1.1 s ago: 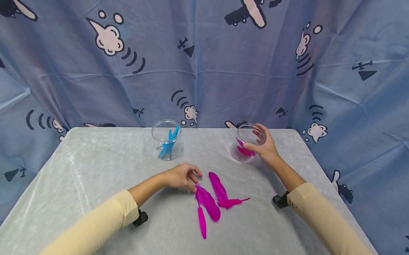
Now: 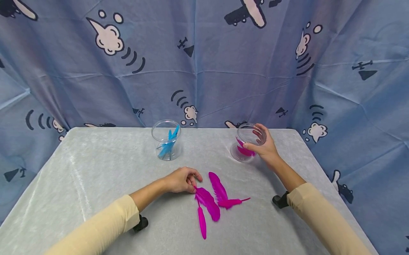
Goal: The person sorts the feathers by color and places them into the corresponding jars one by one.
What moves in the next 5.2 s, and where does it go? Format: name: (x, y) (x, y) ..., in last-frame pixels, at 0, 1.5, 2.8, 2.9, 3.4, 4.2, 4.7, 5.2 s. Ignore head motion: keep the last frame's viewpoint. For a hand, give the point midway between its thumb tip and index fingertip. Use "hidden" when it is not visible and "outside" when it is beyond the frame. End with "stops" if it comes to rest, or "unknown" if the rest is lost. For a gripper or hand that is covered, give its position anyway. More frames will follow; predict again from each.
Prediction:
broad magenta feather: (208, 203) (223, 148) (244, 126) (245, 126) (250, 131) (243, 145) stops
left hand: (205, 186) (218, 144) (241, 125) (243, 125) (247, 127) (249, 130) (237, 144) (223, 162)

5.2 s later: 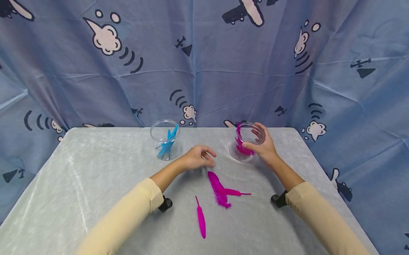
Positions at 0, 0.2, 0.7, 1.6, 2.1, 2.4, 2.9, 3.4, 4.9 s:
narrow magenta feather: (201, 220) (201, 220) (201, 220) (201, 219) (207, 212) (213, 205) (226, 178) (237, 150) (250, 135)
left hand: (222, 161) (216, 169) (209, 187) (207, 197) (208, 195) (210, 189) (219, 169) (230, 146) (244, 126)

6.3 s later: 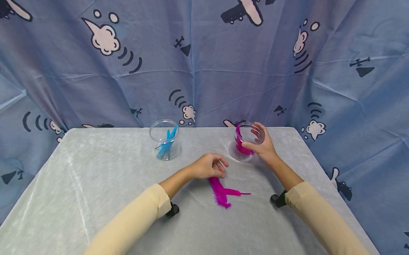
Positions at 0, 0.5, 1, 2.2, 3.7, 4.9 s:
narrow magenta feather: (233, 193) (233, 193) (233, 192) (230, 174) (249, 119) (249, 142)
left hand: (232, 171) (229, 185) (229, 187) (229, 165) (248, 111) (254, 134)

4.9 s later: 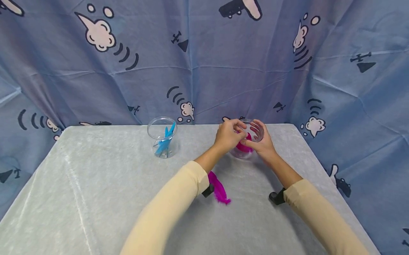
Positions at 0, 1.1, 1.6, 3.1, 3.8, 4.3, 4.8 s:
fluffy magenta feather: (218, 188) (218, 188) (218, 188) (216, 185) (229, 155) (236, 124) (239, 116)
left hand: (253, 131) (230, 155) (222, 166) (220, 163) (227, 136) (229, 111) (234, 107)

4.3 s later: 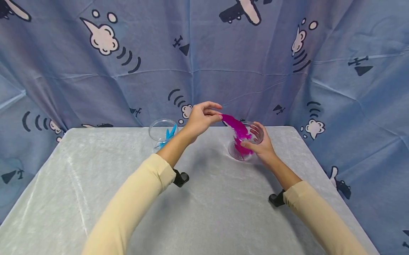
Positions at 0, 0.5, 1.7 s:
fluffy magenta feather: (236, 125) (239, 117) (246, 140)
left hand: (229, 113) (234, 109) (248, 128)

